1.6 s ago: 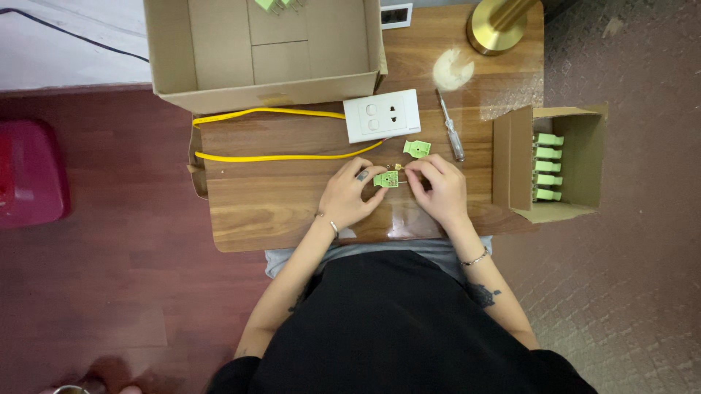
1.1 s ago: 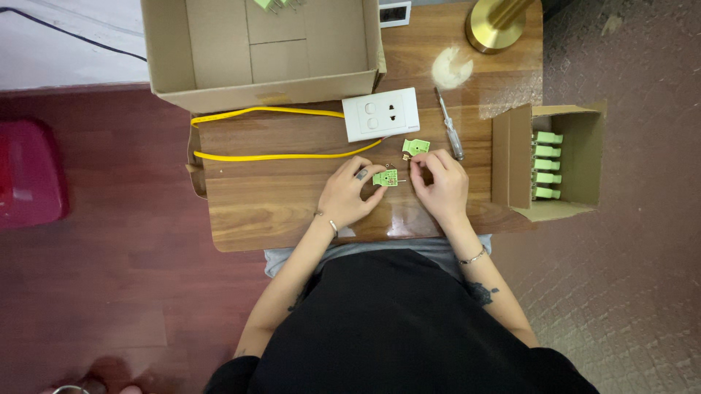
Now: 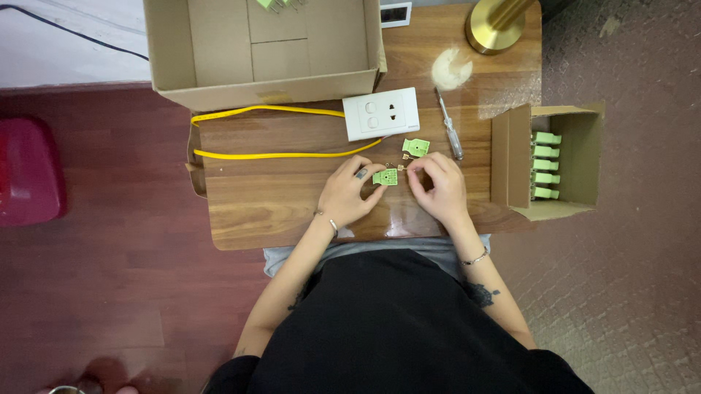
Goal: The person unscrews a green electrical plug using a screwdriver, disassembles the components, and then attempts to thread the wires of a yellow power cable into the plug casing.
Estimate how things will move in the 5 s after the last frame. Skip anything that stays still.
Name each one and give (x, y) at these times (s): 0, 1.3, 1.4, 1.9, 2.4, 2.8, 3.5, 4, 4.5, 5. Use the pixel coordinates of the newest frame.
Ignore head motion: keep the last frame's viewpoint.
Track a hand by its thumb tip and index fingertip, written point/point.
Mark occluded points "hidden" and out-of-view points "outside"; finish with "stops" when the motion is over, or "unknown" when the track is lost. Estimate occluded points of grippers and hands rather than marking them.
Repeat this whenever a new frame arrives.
yellow power cable: (274, 155) (274, 155) (274, 155) (275, 155) (273, 165) stops
left hand: (382, 188)/(383, 170) (382, 189)/(384, 170) (382, 191)/(384, 170) (364, 161)/(372, 148) (364, 173)/(366, 169) (369, 185)/(370, 179) stops
right hand: (409, 171)/(409, 170) (393, 185)/(394, 171) (393, 185)/(394, 170) (394, 185)/(396, 169) (393, 185)/(395, 170) (393, 185)/(395, 170) (392, 184)/(394, 170) (397, 182)/(398, 168) (412, 170)/(412, 168) (405, 180)/(401, 181)

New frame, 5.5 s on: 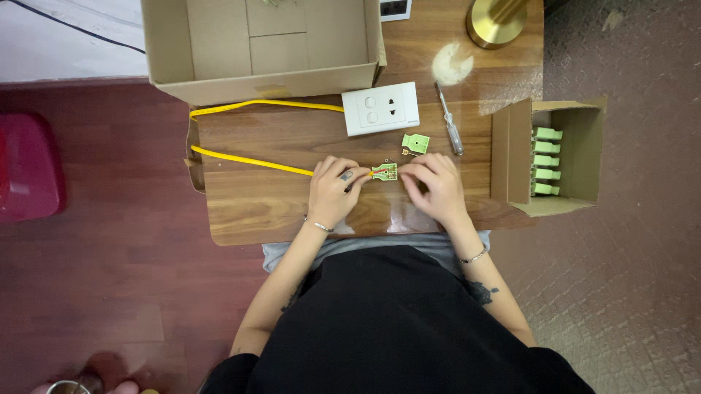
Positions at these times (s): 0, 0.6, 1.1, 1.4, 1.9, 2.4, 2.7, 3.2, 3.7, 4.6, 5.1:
green plug cover half: (415, 143) (415, 143) (415, 143) (415, 140) (412, 149) (412, 147) (413, 144) (413, 144) (412, 146) (384, 173) (384, 173)
brass plug prong: (406, 152) (405, 156) (396, 168) (396, 168) (397, 168) (397, 168) (392, 168) (391, 168) (396, 167) hidden hidden
right hand: (403, 175)/(401, 173) (416, 160)/(416, 160) (404, 168)/(403, 167) (417, 156)/(413, 148) (415, 156)/(413, 147) (410, 156)/(415, 137) (395, 171)/(396, 165) (393, 172)/(393, 166) (409, 158)/(414, 144) (387, 183)/(386, 165) (387, 181)/(385, 166)

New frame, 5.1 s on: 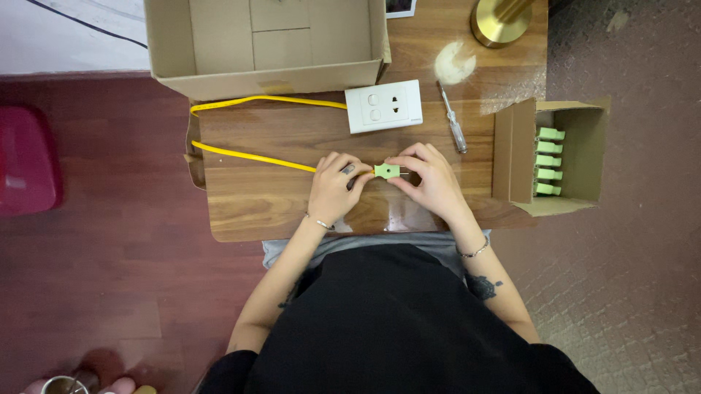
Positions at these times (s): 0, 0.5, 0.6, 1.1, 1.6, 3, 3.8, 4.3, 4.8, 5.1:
left hand: (371, 173)/(371, 172) (382, 180)/(385, 168) (384, 179)/(386, 167) (387, 175)/(381, 176) (388, 180)/(383, 179) (373, 158)/(372, 156) (386, 180)/(386, 175) (382, 182)/(384, 176) (380, 177)/(388, 174) (382, 177)/(386, 167)
right hand: (389, 179)/(388, 164) (389, 183)/(390, 170) (391, 178)/(393, 166) (398, 177)/(400, 174) (392, 178)/(394, 163) (391, 180)/(392, 166) (392, 179)/(392, 164) (393, 180)/(392, 165) (394, 183)/(393, 166) (402, 167)/(401, 154)

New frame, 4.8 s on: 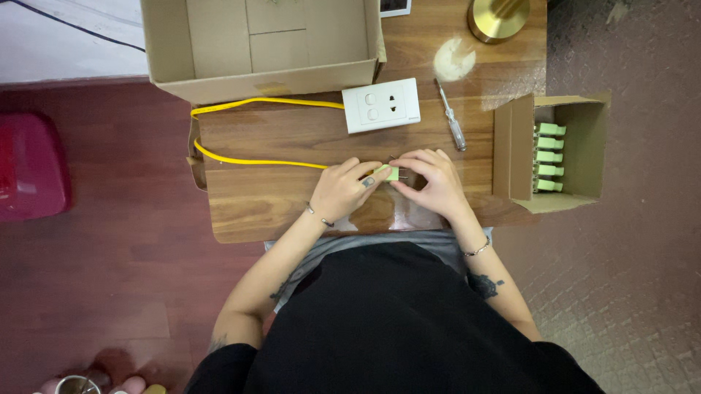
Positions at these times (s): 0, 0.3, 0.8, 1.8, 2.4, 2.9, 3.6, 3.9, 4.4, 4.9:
green plug base half: (390, 173) (389, 167) (385, 150) (381, 146) stops
green plug cover half: (390, 173) (389, 167) (385, 149) stops
clear-handled screwdriver: (450, 115) (450, 115) (450, 115) (450, 115) (451, 114) (454, 142) (416, 166) stops
left hand: (378, 177)/(386, 174) (381, 177)/(384, 167) (380, 160)/(382, 151) (386, 156)/(387, 152) (384, 156)/(386, 151) (383, 155)/(382, 150) stops
right hand: (392, 183)/(391, 166) (400, 166)/(399, 153) (393, 161)/(395, 159) (387, 149)/(384, 150) (450, 135)/(461, 129) (459, 155)/(469, 151) (423, 177)/(427, 171) (425, 179)/(429, 168) (423, 177)/(432, 156) (418, 173)/(422, 154)

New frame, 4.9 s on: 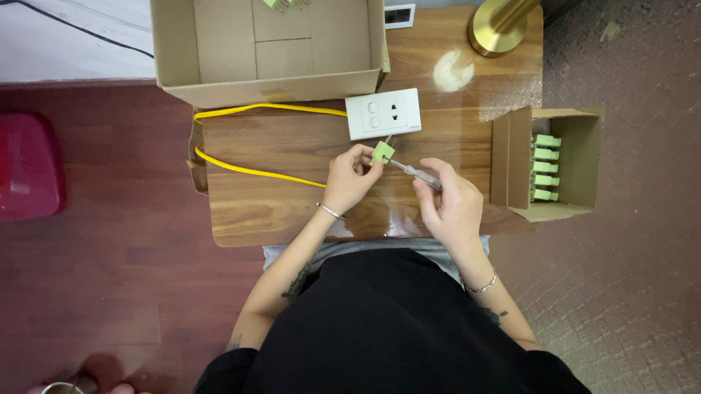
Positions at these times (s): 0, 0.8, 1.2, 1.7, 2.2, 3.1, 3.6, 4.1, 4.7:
right hand: (419, 183)/(423, 164) (422, 183)/(424, 172) (414, 178)/(422, 160) (415, 175)/(422, 161) (414, 178)/(422, 176) (418, 175)/(431, 182) (418, 182)/(427, 176) (421, 183)/(429, 171) (414, 178)/(426, 184)

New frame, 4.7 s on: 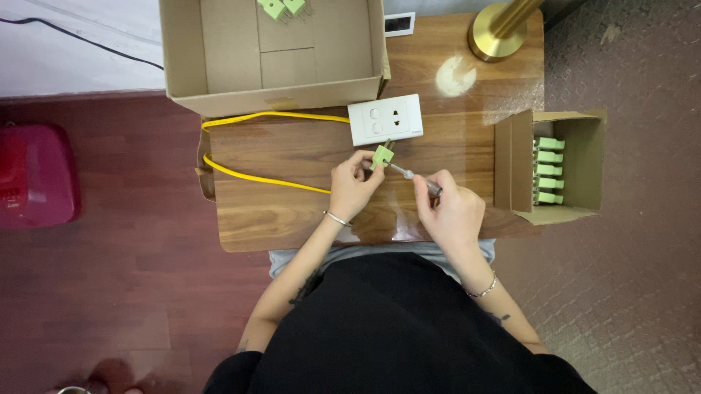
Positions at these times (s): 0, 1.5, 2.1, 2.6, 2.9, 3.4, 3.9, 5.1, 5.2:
green plug base half: (382, 156) (384, 159) (385, 160) (385, 160) (385, 159) (385, 160) (386, 161) (411, 109) (407, 110)
green plug cover half: (382, 156) (384, 159) (385, 160) (385, 160) (385, 159) (385, 160) (386, 161) (411, 109) (407, 110)
yellow power cable: (275, 182) (276, 182) (276, 183) (277, 184) (277, 184) (276, 182) (276, 183) (297, 136) (295, 136)
clear-handled screwdriver: (413, 176) (414, 183) (414, 182) (412, 184) (415, 182) (456, 147) (447, 134) hidden hidden
left hand: (379, 170)/(380, 160) (379, 171)/(381, 160) (381, 172)/(382, 161) (380, 173)/(382, 161) (379, 173)/(380, 160) (381, 173)/(381, 160) (381, 172)/(381, 160) (376, 169)/(390, 164) (367, 155)/(379, 147)
right hand: (416, 182)/(428, 189) (417, 190)/(420, 184) (418, 189)/(419, 185) (416, 186)/(419, 191) (420, 183)/(422, 189) (456, 154)/(465, 157) (447, 149)/(456, 148) (407, 114)/(415, 101) (404, 114)/(411, 102)

